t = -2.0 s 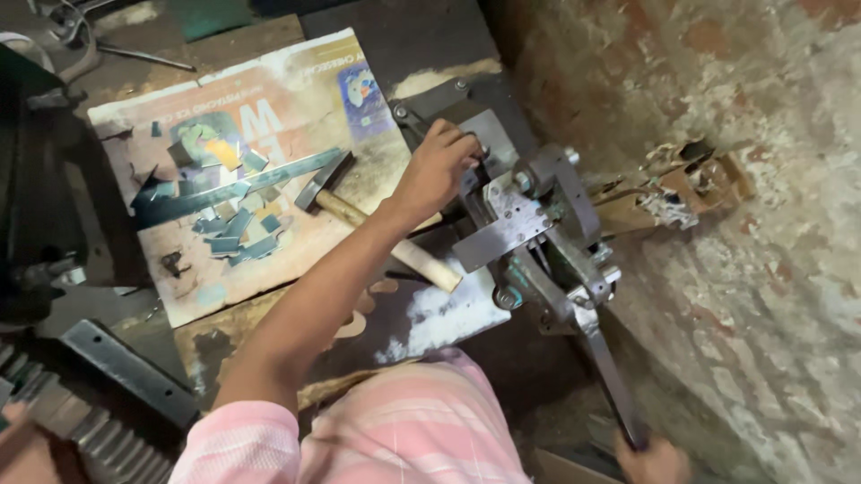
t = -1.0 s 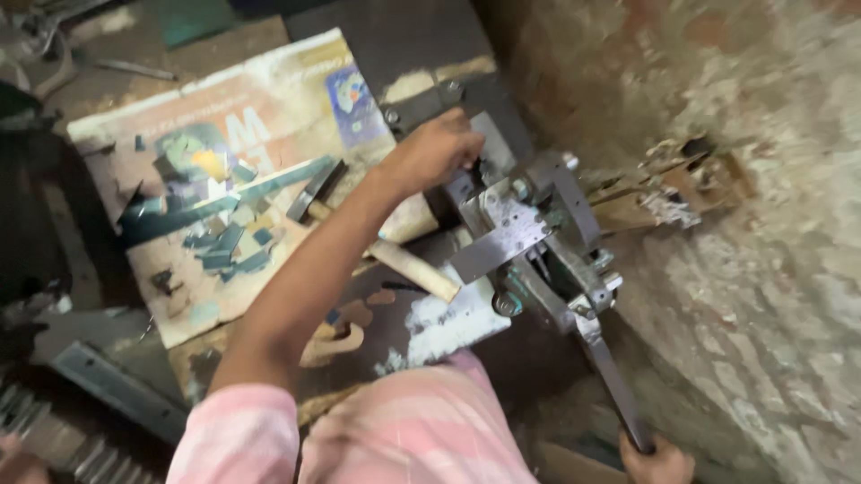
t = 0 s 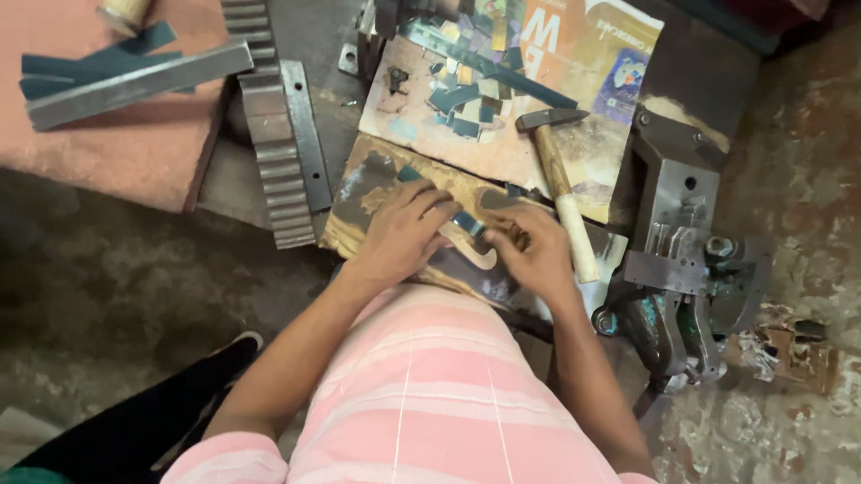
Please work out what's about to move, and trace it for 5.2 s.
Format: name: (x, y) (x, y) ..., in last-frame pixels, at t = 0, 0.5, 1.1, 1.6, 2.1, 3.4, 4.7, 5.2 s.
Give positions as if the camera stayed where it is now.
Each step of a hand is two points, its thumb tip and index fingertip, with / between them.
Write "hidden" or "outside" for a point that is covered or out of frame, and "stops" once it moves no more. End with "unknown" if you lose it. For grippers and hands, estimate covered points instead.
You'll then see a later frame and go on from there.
thin dark steel strip: (444, 204) (467, 216) (476, 232) (483, 231) (495, 231) outside (353, 175) (442, 210)
wooden-handled hammer: (560, 186) (560, 186) (560, 186) (560, 186) (560, 186) outside (571, 151) (585, 158)
left hand: (446, 246)/(457, 206) (458, 260)/(479, 206) (464, 243)/(470, 232) (466, 243)/(471, 229) (481, 247)/(505, 228) outside (352, 191)/(348, 157) (449, 233)/(467, 221)
right hand: (489, 233)/(492, 211) (504, 239)/(491, 223) (476, 257)/(492, 239) (478, 262)/(499, 224) (516, 250)/(524, 237) outside (544, 150)/(550, 129) (526, 193)/(524, 185)

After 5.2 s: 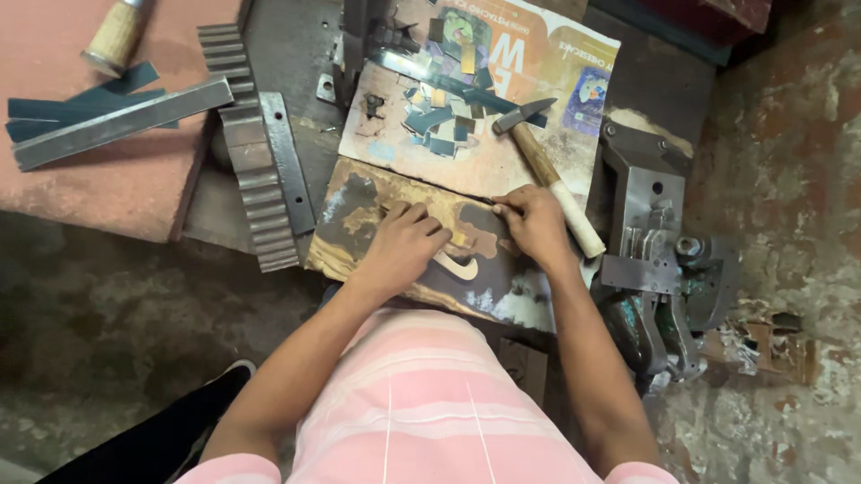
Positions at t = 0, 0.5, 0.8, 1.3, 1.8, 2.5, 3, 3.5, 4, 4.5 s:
thin dark steel strip: (420, 226) (434, 230) (432, 229) (442, 237) (444, 238) (445, 240) (443, 236) (453, 242) (457, 240) (460, 239)
left hand: (427, 247)/(443, 235) (444, 267)/(458, 229) (438, 262)/(454, 231) (443, 259)/(451, 235) (441, 255)/(448, 235) (439, 258)/(447, 236) (441, 258)/(448, 235) (434, 248)/(450, 239) (436, 243)/(455, 239) (442, 245)/(454, 237)
right hand: (498, 208)/(497, 201) (494, 213)/(489, 195) (494, 203)/(501, 198) (518, 200)/(522, 181) (529, 196)/(502, 185) (513, 193)/(507, 188) (515, 169)/(511, 162) (468, 272)/(468, 244) (462, 271)/(473, 243) (462, 274)/(479, 236)

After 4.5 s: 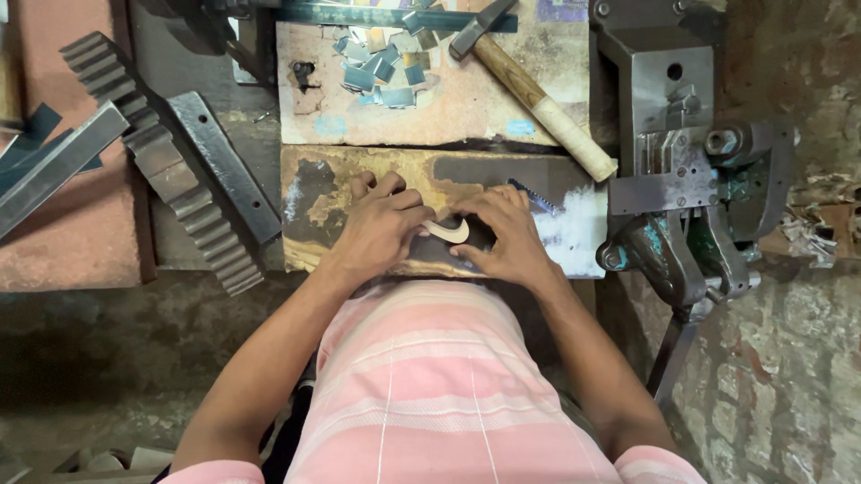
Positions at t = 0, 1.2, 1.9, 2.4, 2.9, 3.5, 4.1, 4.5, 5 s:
thin dark steel strip: (439, 219) (675, 136) (652, 134) (650, 136) (653, 134) (463, 178) (415, 198) (424, 197) (431, 201)
long steel lever of bending machine: (671, 360) (621, 419) (606, 401) (614, 400) (615, 380) (672, 352) stops
left hand: (421, 232)/(431, 219) (653, 145)/(665, 131) (628, 142)/(640, 140) (621, 144)/(636, 138) (616, 153)/(632, 139) (451, 191)/(470, 165) (426, 219)/(434, 202) (433, 222)/(437, 209) (438, 222)/(440, 211)
right hand: (452, 255)/(458, 209) (607, 477)/(618, 479) (598, 449)/(608, 468) (594, 447)/(605, 446) (598, 427)/(608, 444) (625, 341)/(656, 344) (449, 238)/(453, 204) (451, 243)/(459, 200) (455, 240)/(461, 204)

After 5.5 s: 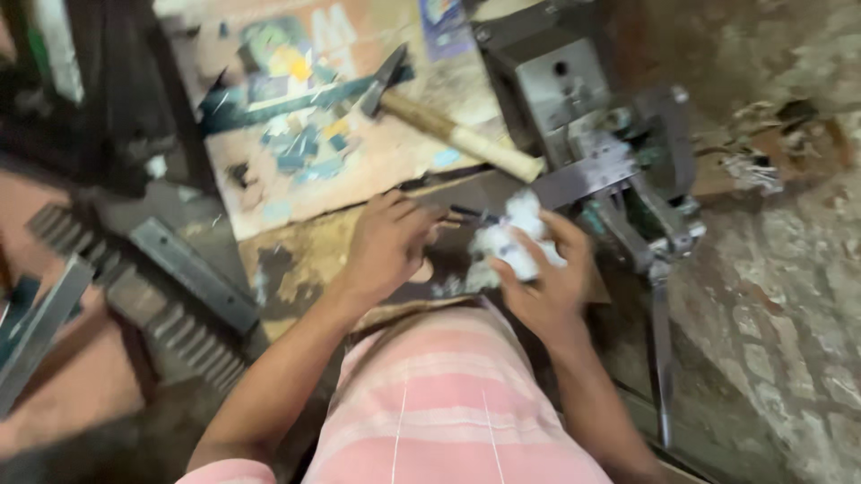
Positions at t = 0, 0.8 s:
thin dark steel strip: (448, 219) (571, 116)
long steel lever of bending machine: (662, 356) (643, 371)
left hand: (429, 232)/(443, 210) (562, 125)/(573, 113)
right hand: (506, 265)/(521, 247) (660, 435)/(673, 433)

